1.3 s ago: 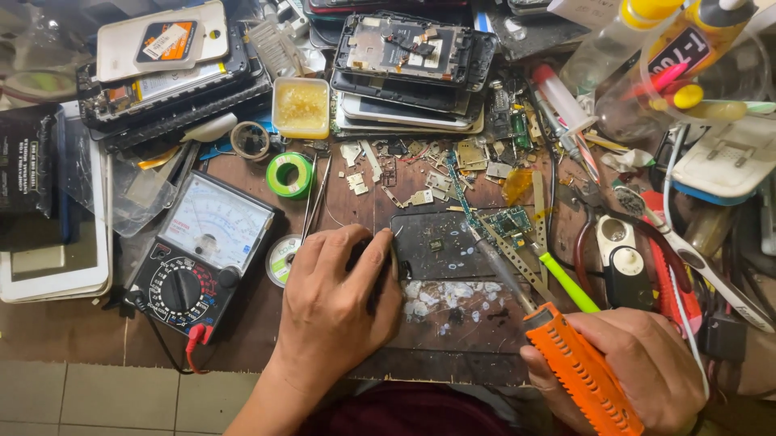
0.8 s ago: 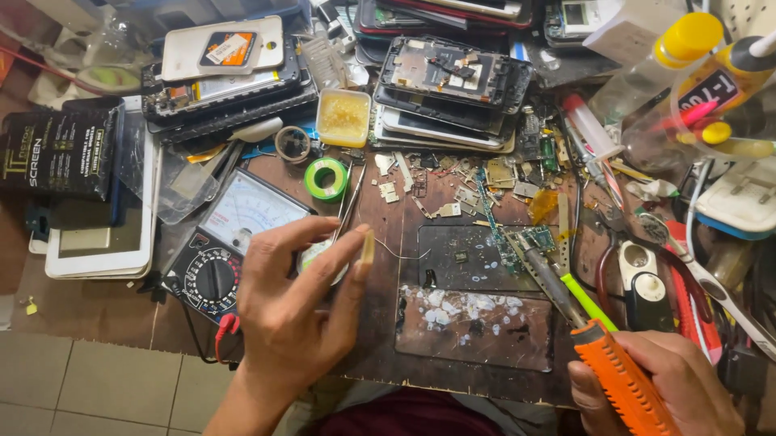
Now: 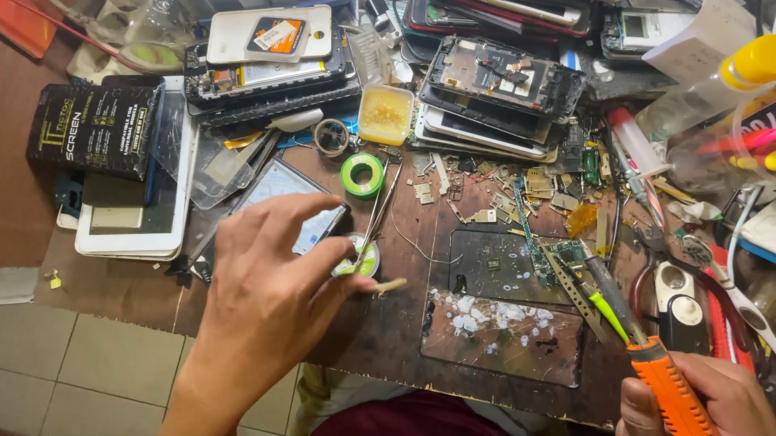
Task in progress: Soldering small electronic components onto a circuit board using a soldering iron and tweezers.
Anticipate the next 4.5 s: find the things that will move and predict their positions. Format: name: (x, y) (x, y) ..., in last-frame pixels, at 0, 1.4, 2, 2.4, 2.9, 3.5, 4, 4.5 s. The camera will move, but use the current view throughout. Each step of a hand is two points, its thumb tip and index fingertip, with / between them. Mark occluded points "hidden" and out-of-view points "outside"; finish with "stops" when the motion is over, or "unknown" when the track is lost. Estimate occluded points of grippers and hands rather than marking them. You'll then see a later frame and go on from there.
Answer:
orange-handled soldering iron: (652, 361) (645, 368) (621, 371) (591, 367) (571, 357) (559, 361) stops
white solder wire spool with green label: (356, 259) (410, 296) (430, 286) (477, 277) stops
left hand: (373, 274)/(341, 257) (389, 269)/(404, 283) (408, 278)/(415, 287) (460, 291)/(472, 276) (470, 283)/(476, 271) stops
right hand: (614, 374)/(650, 401) (605, 383)/(639, 419) (588, 385)/(637, 378) (568, 375)/(597, 349) (549, 360)/(582, 344) (538, 361)/(579, 358) (533, 361)/(578, 359) (530, 364)/(577, 360)

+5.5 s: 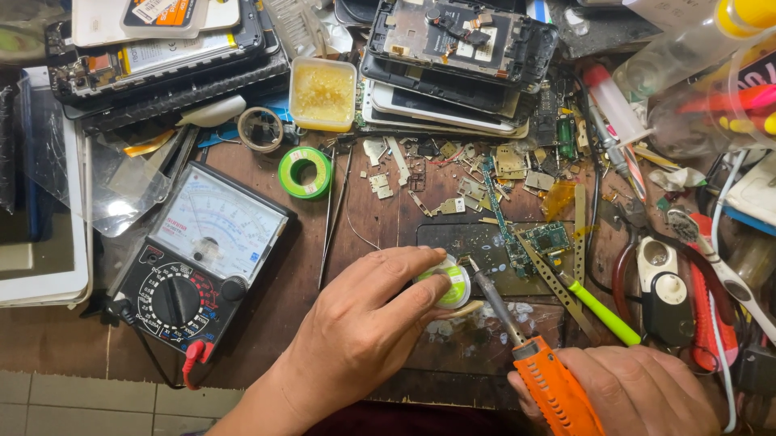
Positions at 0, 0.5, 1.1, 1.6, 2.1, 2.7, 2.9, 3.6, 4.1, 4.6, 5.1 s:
right hand: (511, 369)/(561, 357) (514, 369)/(561, 357) (518, 365)/(560, 358) (518, 369)/(562, 359) (525, 364)/(560, 362) (525, 366)/(559, 359) (530, 364)/(558, 360) (512, 370)/(559, 357) (510, 369)/(558, 358) (512, 366)/(557, 358) (504, 369)/(551, 357)

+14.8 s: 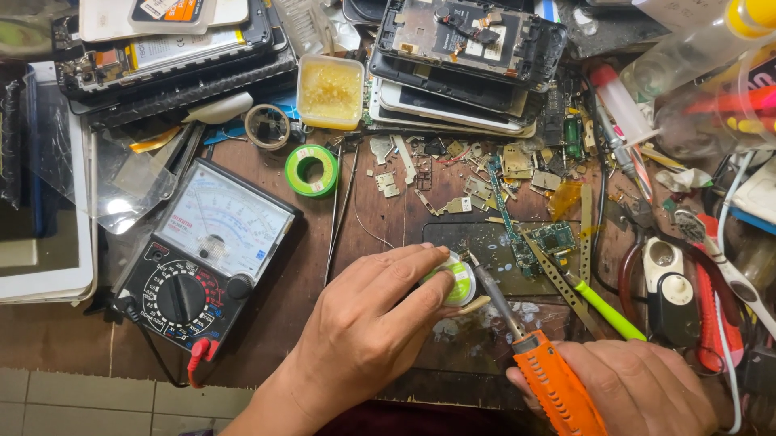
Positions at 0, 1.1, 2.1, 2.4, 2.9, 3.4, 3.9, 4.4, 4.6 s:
orange-handled soldering iron: (536, 356) (531, 360) (533, 374) (551, 370) (566, 366) (567, 368) (560, 370) (544, 370) (539, 366)
white solder wire spool with green label: (450, 281) (443, 286) (442, 301) (439, 295) (451, 320) (445, 299) (446, 295) stops
left hand: (442, 293)/(448, 278) (442, 297)/(440, 283) (449, 313)/(437, 299) (442, 310)/(432, 292) (463, 335)/(446, 315) (458, 307)/(438, 297) (451, 312)/(441, 291) stops
right hand: (509, 361)/(561, 349) (504, 359)/(552, 353) (513, 386)/(559, 362) (530, 382)/(569, 353) (543, 372)/(583, 357) (542, 373)/(585, 361) (536, 374)/(577, 358) (521, 374)/(562, 361) (515, 371)/(560, 357)

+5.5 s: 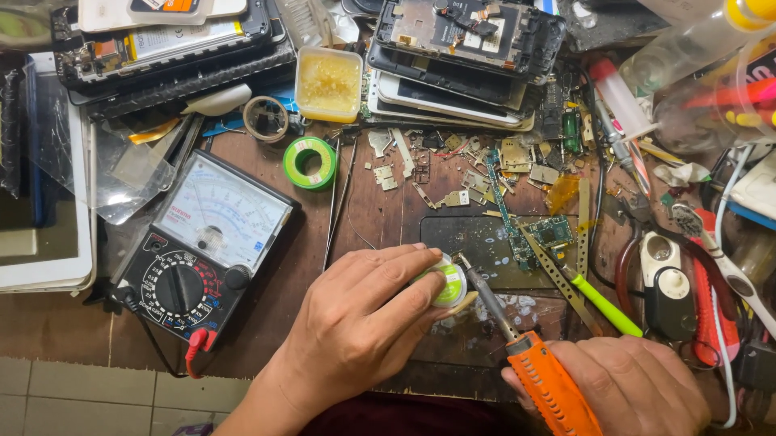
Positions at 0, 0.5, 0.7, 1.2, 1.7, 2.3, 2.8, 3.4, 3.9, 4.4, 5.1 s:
orange-handled soldering iron: (529, 356) (530, 357) (528, 358) (522, 363) (519, 364) (558, 361) (551, 355) (552, 355) (547, 358) (536, 358) (532, 357)
white solder wire spool with green label: (441, 283) (441, 284) (438, 284) (433, 289) (428, 291) (429, 294) (430, 291) (434, 285) stops
left hand: (439, 301)/(439, 281) (441, 300)/(440, 279) (438, 301)/(438, 280) (443, 301)/(427, 289) (437, 301)/(422, 290) (436, 306)/(422, 292) (438, 300)/(423, 289) (442, 296)/(428, 282) (444, 301)/(438, 282) stops
right hand: (502, 361)/(552, 347) (508, 364)/(554, 352) (505, 364)/(551, 352) (496, 371)/(544, 352) (495, 377)/(543, 352) (538, 387)/(570, 341) (529, 364)/(561, 347) (527, 374)/(564, 345) (523, 371)/(559, 350) (517, 366)/(552, 351) (512, 360)/(548, 348)

